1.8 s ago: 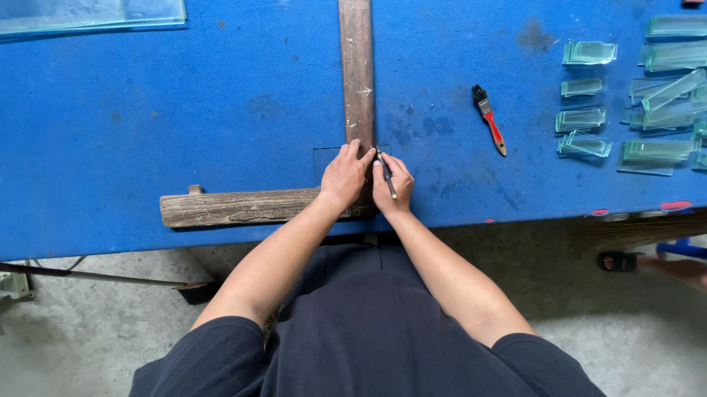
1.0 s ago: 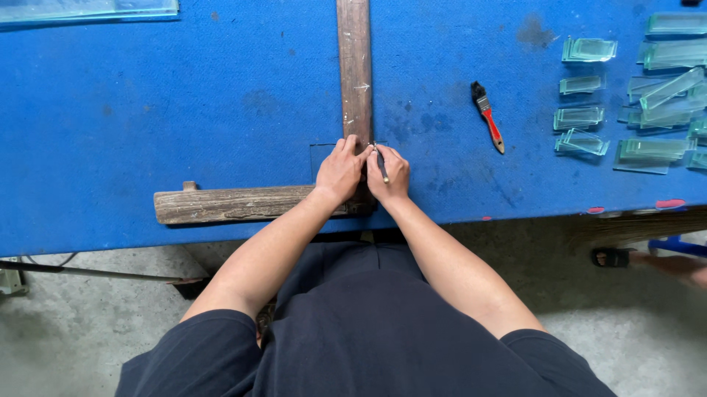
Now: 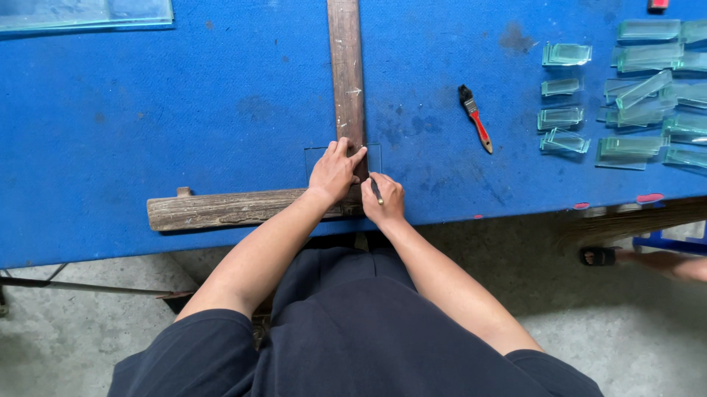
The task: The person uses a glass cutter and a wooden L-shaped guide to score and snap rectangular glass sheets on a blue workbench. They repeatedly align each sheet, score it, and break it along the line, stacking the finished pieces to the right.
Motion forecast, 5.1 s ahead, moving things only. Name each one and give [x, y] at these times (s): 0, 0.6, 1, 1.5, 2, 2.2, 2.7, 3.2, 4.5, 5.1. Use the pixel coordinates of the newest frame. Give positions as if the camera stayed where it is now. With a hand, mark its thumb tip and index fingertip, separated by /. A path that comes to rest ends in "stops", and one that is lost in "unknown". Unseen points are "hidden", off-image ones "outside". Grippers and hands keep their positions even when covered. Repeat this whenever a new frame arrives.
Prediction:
wooden L-shaped guide: [350, 129] [351, 130] [337, 131] [262, 131] stops
pen-shaped glass cutter: [376, 191] [384, 198] [436, 169] [429, 165] stops
red-handled paintbrush: [475, 118] [475, 118] [475, 118] [479, 124] [388, 199] stops
narrow glass strip: hidden hidden hidden hidden hidden hidden hidden hidden [378, 147] [530, 134]
left hand: [357, 183]/[363, 152] [364, 185]/[363, 149] [322, 221]/[334, 177] [317, 192]/[314, 144] [351, 176]/[352, 132] [354, 176]/[354, 136] [359, 145]/[341, 116] [358, 141]/[337, 113] [348, 184]/[345, 127] [352, 175]/[345, 118]
right hand: [369, 178]/[368, 175] [374, 188]/[373, 183] [455, 161]/[448, 130] [491, 103]/[493, 112] [384, 201]/[386, 192] [381, 195]/[384, 186] [390, 144]/[393, 137] [378, 120]/[384, 111] [386, 168]/[357, 128] [506, 152]/[567, 120]

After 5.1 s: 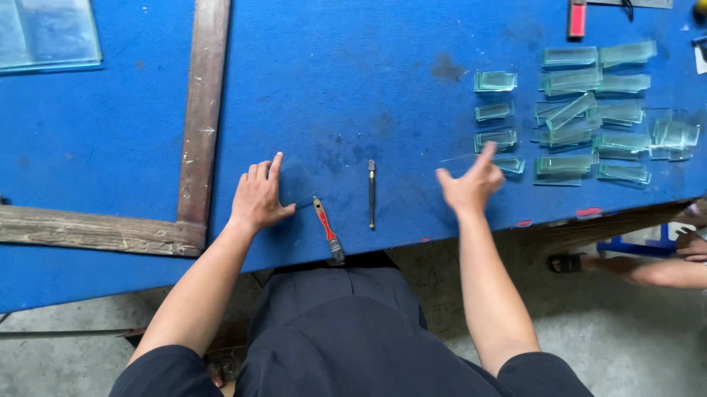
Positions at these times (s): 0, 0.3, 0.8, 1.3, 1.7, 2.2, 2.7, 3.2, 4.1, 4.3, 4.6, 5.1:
wooden L-shaped guide: [198, 165] [198, 165] [198, 165] [198, 165] [198, 165] [198, 165] [201, 168] [280, 163] stops
red-handled paintbrush: [328, 230] [328, 230] [328, 230] [325, 230] [315, 230] [402, 188] stops
narrow glass strip: [462, 161] [510, 158] [498, 135] hidden hidden hidden hidden hidden hidden hidden hidden hidden
left hand: [291, 208]/[278, 153] [298, 209]/[283, 156] [288, 208]/[271, 156] [279, 212]/[281, 160] [283, 209]/[284, 157] [253, 196]/[229, 148] [160, 259]/[155, 226] [260, 255]/[252, 223] [284, 192]/[261, 154] [284, 191]/[261, 155] [282, 189]/[216, 168] [302, 206]/[235, 180]
right hand: [442, 178]/[493, 147] [491, 164]/[548, 153] [482, 144]/[532, 119] [325, 230]/[335, 217] [312, 238]/[312, 221] [400, 196]/[403, 185] [294, 208]/[270, 162] [323, 180]/[317, 148] [317, 190]/[297, 167] [318, 190]/[299, 169] [349, 172]/[351, 154] [380, 180]/[390, 174]

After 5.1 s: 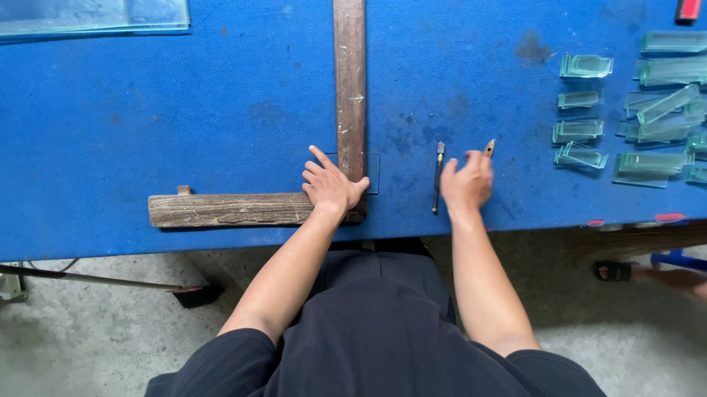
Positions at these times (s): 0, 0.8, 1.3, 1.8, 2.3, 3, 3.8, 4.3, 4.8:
pen-shaped glass cutter: [437, 178] [437, 178] [437, 178] [437, 178] [402, 163] [380, 170] [404, 184] [404, 191] [428, 161]
red-handled paintbrush: [478, 172] [392, 178] [389, 180] [442, 164] stops
left hand: [373, 182]/[310, 150] [356, 184]/[308, 149] [357, 185]/[309, 149] [358, 187]/[311, 151] [357, 191]/[332, 155] [353, 190]/[335, 166] [351, 188]/[319, 147] [370, 189]/[309, 164] [364, 196]/[342, 150]
right hand: [452, 162]/[464, 157] [389, 174]/[387, 181] [383, 174]/[378, 178] [422, 161]/[420, 165] [399, 165]/[403, 158] [379, 172]/[383, 164] [403, 172]/[400, 179] [403, 183]/[393, 177] [412, 166]/[414, 162]

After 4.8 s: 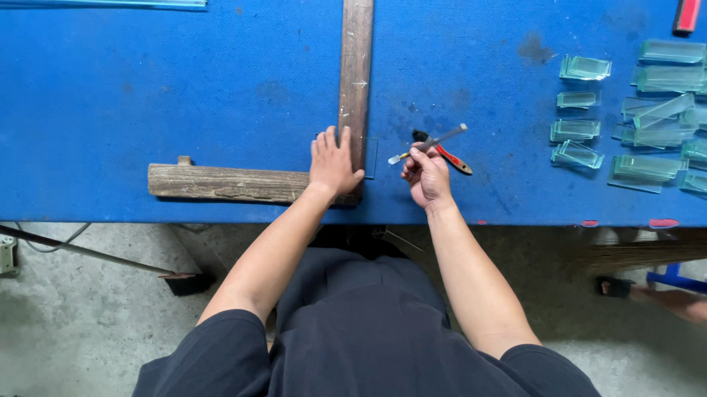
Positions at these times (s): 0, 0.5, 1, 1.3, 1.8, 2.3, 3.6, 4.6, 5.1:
wooden L-shaped guide: [352, 121] [352, 122] [352, 120] [353, 120] [350, 119] [353, 122] [352, 120] [335, 113] [278, 107]
pen-shaped glass cutter: [428, 144] [410, 156] [381, 176] [383, 179] [386, 176] [377, 168] [379, 183] [417, 164] [417, 164]
red-handled paintbrush: [443, 152] [443, 152] [443, 152] [443, 152] [443, 152] [443, 152] [443, 152] [440, 149] [461, 139]
left hand: [363, 176]/[345, 129] [351, 174]/[353, 142] [352, 171]/[323, 131] [353, 173]/[322, 131] [350, 172]/[353, 134] [353, 171]/[361, 144] [353, 172]/[361, 139] [310, 205]/[323, 159] [332, 176]/[340, 121]
right hand: [411, 149]/[414, 145] [401, 144]/[399, 146] [366, 180]/[374, 163] [371, 177]/[372, 165] [376, 163]/[380, 150] [365, 152]/[369, 145] [366, 167]/[366, 164] [428, 158]/[422, 137] [453, 141]/[459, 140]

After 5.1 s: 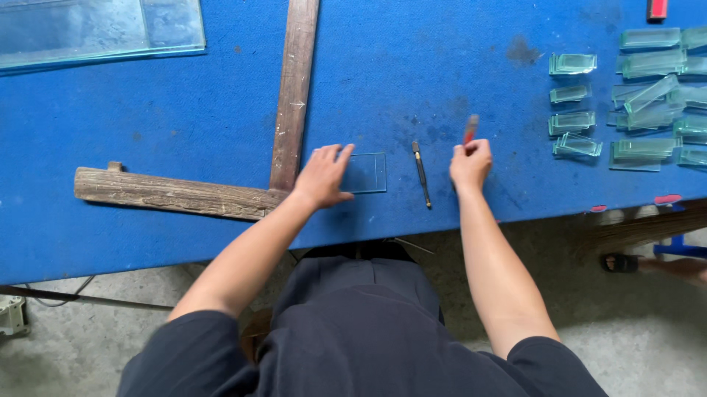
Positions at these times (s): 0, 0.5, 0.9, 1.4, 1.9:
red-handled paintbrush: [466, 147] [391, 209] stops
left hand: [349, 198]/[350, 145] [362, 185]/[360, 137] [364, 186]/[365, 140] [368, 150]/[345, 126] [367, 153]/[345, 125]
right hand: [458, 149]/[465, 148] [387, 213]/[393, 202] [382, 206]/[390, 208] [384, 164]/[390, 179] [382, 166]/[391, 179]

